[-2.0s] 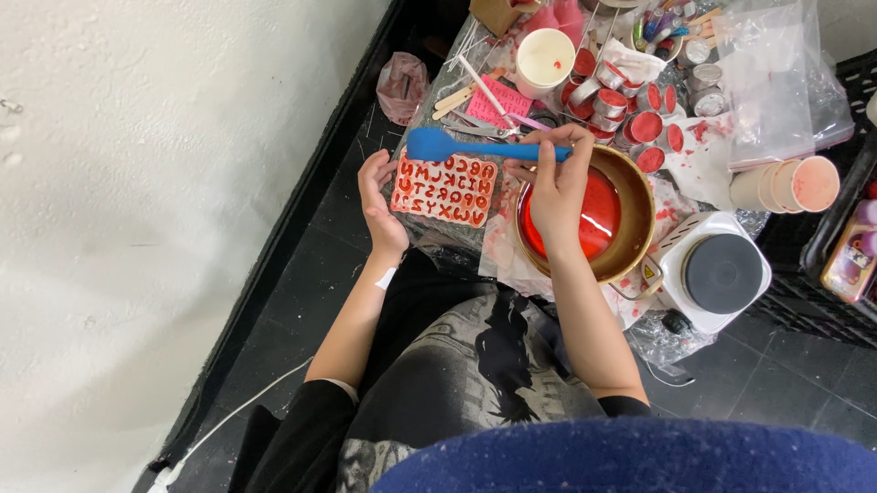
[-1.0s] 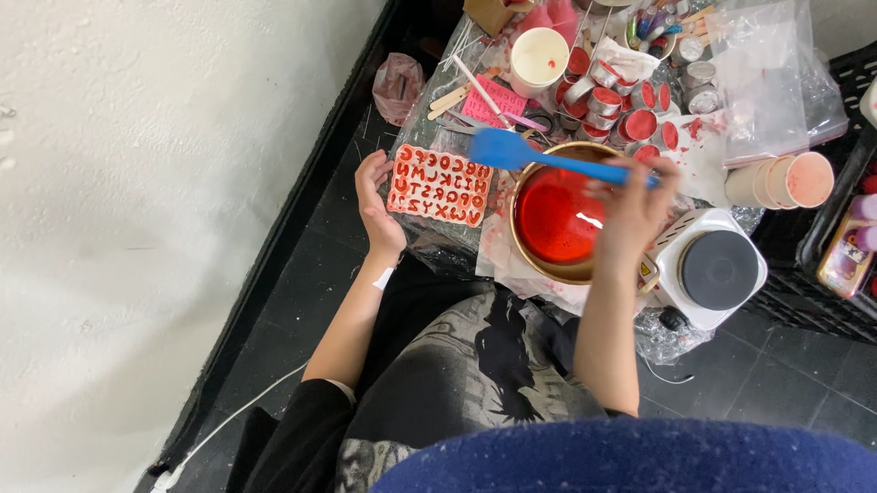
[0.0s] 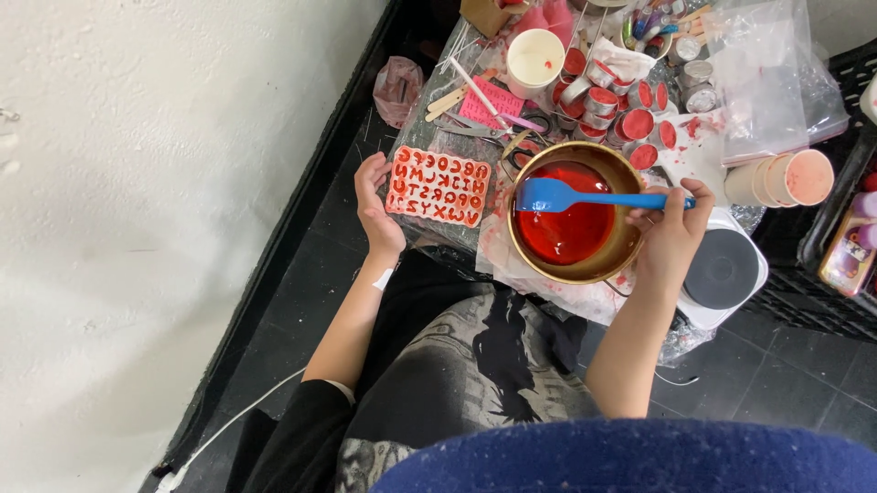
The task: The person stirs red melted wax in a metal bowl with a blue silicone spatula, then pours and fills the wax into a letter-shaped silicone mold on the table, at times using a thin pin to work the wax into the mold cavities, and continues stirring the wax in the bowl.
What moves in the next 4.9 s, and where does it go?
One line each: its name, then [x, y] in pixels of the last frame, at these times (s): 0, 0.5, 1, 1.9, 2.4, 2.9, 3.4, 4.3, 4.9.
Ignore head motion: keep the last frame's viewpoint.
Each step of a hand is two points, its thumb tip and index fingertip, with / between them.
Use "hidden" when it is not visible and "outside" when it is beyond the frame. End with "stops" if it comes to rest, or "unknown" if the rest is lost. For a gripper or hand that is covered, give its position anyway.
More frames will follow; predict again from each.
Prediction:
blue silicone spatula: [603, 199] [524, 158] [476, 148] [472, 151] [592, 194] [622, 205] [603, 203] [502, 146] [501, 156]
right hand: [681, 189]/[683, 181] [599, 147]/[603, 138] [531, 141]/[537, 133] [522, 148]/[527, 137] [671, 192]/[679, 186] [692, 198]/[703, 191] [684, 193]/[685, 185] [569, 138]/[572, 136] [567, 146]/[568, 142]

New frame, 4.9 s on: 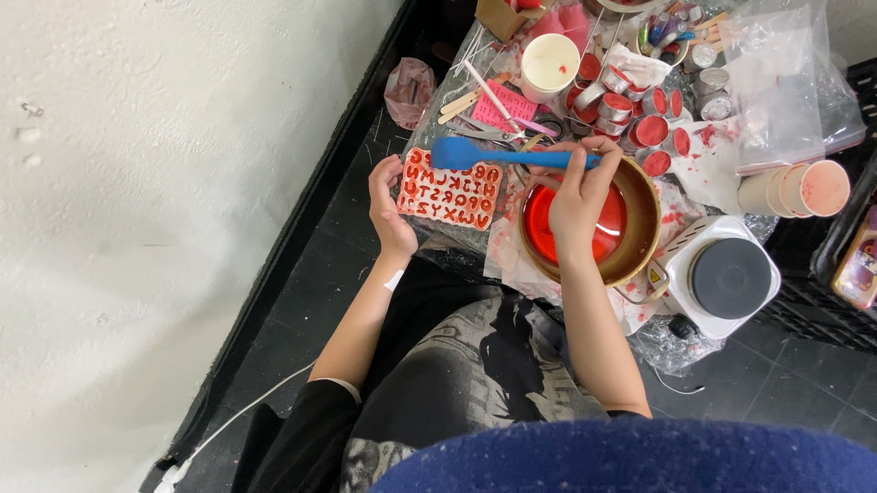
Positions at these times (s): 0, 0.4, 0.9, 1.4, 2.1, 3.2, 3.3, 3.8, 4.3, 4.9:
blue silicone spatula: [514, 157] [503, 164] [550, 177] [640, 223] [605, 203] [483, 186] [483, 187] [484, 184] [503, 182] [629, 217]
left hand: [385, 211]/[398, 161] [383, 212]/[397, 160] [385, 214]/[398, 162] [388, 213]/[401, 162] [377, 222]/[392, 162] [367, 216]/[375, 156] stops
right hand: [582, 148]/[582, 144] [565, 159]/[567, 152] [631, 175]/[630, 166] [709, 223]/[711, 221] [687, 202]/[689, 197] [539, 177]/[543, 171] [539, 179]/[543, 172] [539, 180]/[543, 175] [562, 181]/[570, 174] [704, 214]/[696, 213]

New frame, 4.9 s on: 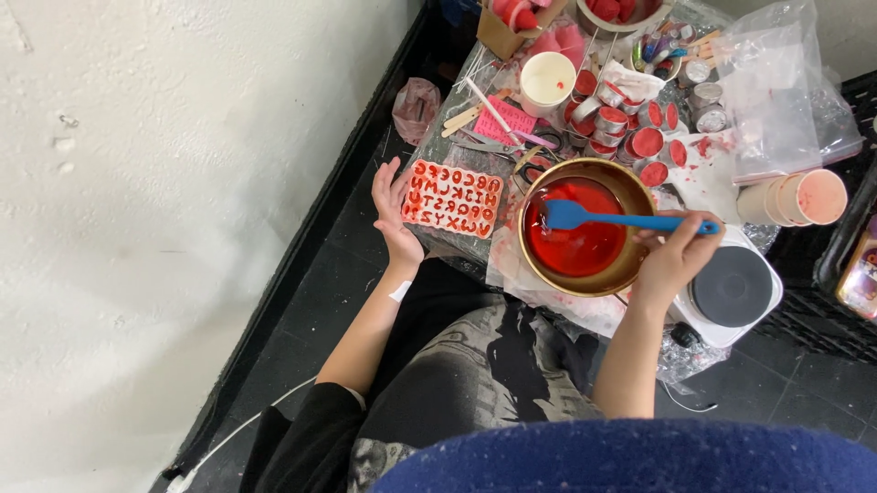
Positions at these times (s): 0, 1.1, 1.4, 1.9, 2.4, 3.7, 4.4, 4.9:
blue silicone spatula: [630, 220] [502, 186] [493, 186] [511, 188] [521, 195] [633, 222] [565, 202] [522, 198]
right hand: [703, 216]/[696, 215] [562, 178]/[558, 176] [546, 182]/[545, 178] [565, 186]/[566, 182] [582, 191]/[579, 190] [706, 219]/[694, 218] [644, 191]/[632, 191] [589, 185]/[582, 183]

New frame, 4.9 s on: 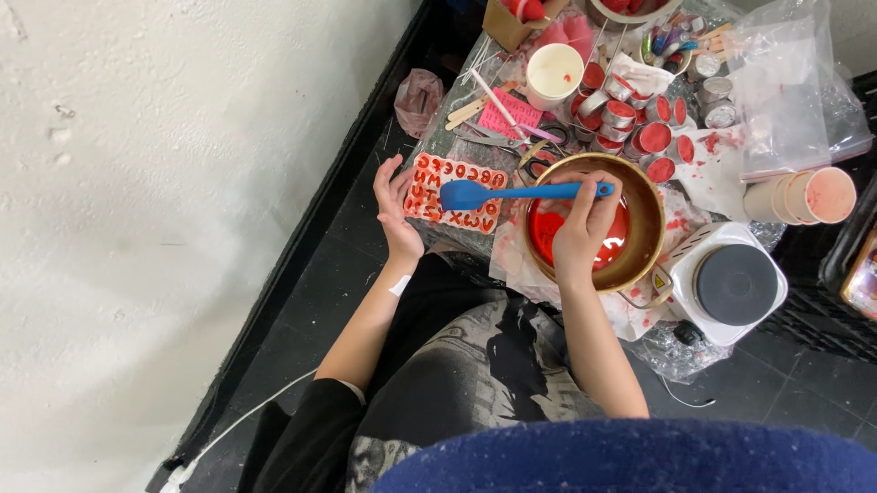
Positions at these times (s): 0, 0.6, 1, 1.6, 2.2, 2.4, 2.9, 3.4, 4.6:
blue silicone spatula: [525, 193] [505, 193] [517, 193] [644, 244] [656, 278] [629, 288] [628, 292] [647, 299] [651, 283]
gold metal bowl with handles: [595, 223] [595, 223] [595, 223] [595, 223] [613, 240] [614, 236] [608, 239] [607, 244] [621, 243]
left hand: [381, 214]/[389, 158] [380, 215]/[388, 158] [381, 216]/[389, 159] [529, 175]/[529, 143] [523, 206]/[532, 190] [515, 235]/[518, 219] [527, 240]/[518, 221] [522, 280]/[519, 248] [494, 220]/[492, 220]
right hand: [592, 180]/[585, 178] [560, 186]/[559, 181] [576, 187]/[574, 184] [694, 272]/[685, 273] [706, 303]/[671, 303] [676, 304]/[648, 311] [681, 297]/[653, 312] [713, 303]/[678, 314] [708, 294]/[666, 302]

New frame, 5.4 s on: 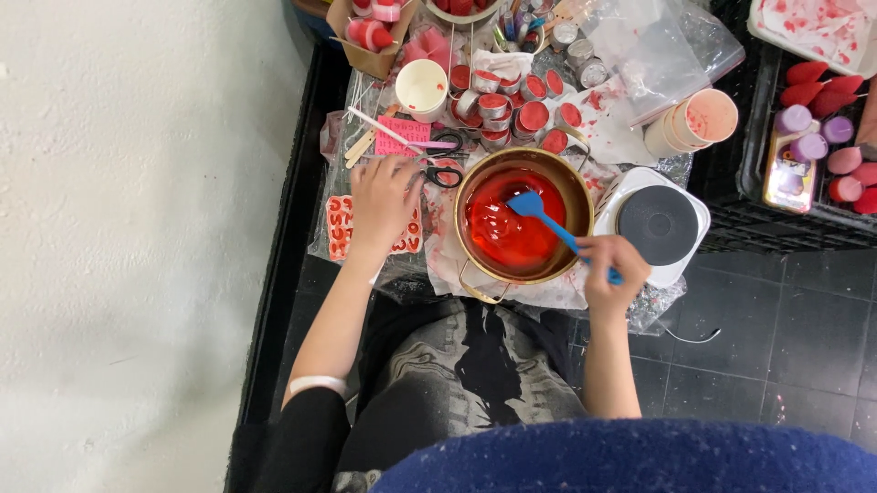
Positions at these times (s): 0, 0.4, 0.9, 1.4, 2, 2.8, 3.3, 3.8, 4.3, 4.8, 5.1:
blue silicone spatula: [565, 237] [550, 235] [538, 233] stops
thin pin: hidden hidden [499, 177] [510, 215] [504, 225] [486, 225] [502, 233] [507, 228] [506, 228] [490, 230] [403, 230]
left hand: [418, 184]/[416, 174] [460, 136]/[465, 130] [477, 175]/[485, 161] [508, 229]/[498, 229] [502, 241]/[488, 247] [481, 241]/[481, 235] [498, 249]/[486, 252] [505, 247]/[488, 253] [503, 247]/[489, 252] [482, 247]/[476, 246] [397, 233]/[396, 229]
right hand: [602, 237]/[584, 250] [575, 248]/[574, 259] [550, 257]/[551, 247] [515, 213]/[513, 213] [521, 202]/[513, 201] [502, 226]/[492, 214] [516, 215]/[511, 219] [526, 204]/[520, 202] [532, 201]/[522, 200] [517, 215]/[506, 206] [517, 218]/[513, 205]

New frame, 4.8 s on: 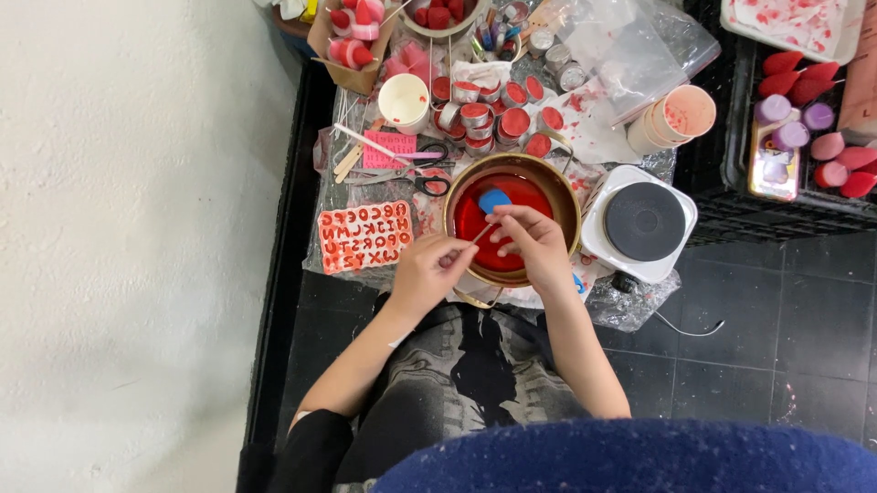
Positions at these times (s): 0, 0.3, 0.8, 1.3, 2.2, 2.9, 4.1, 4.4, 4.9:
thin pin: [481, 236] [395, 240] [396, 236] [407, 239] [399, 234] hidden [485, 183] [422, 216] [450, 213]
left hand: [474, 252]/[468, 252] [389, 243]/[388, 239] [402, 248]/[399, 248] [409, 249]/[404, 240] [399, 246]/[400, 238] [415, 228]/[399, 232] [465, 199]/[463, 191] [414, 230]/[409, 221] [416, 229]/[417, 225]
right hand: [508, 219]/[496, 210] [507, 222]/[502, 210] [503, 224]/[499, 211] [503, 226]/[496, 216] [501, 228]/[494, 219] [501, 229]/[493, 221] [535, 217]/[530, 206] [523, 217]/[522, 205] [518, 220]/[520, 208]

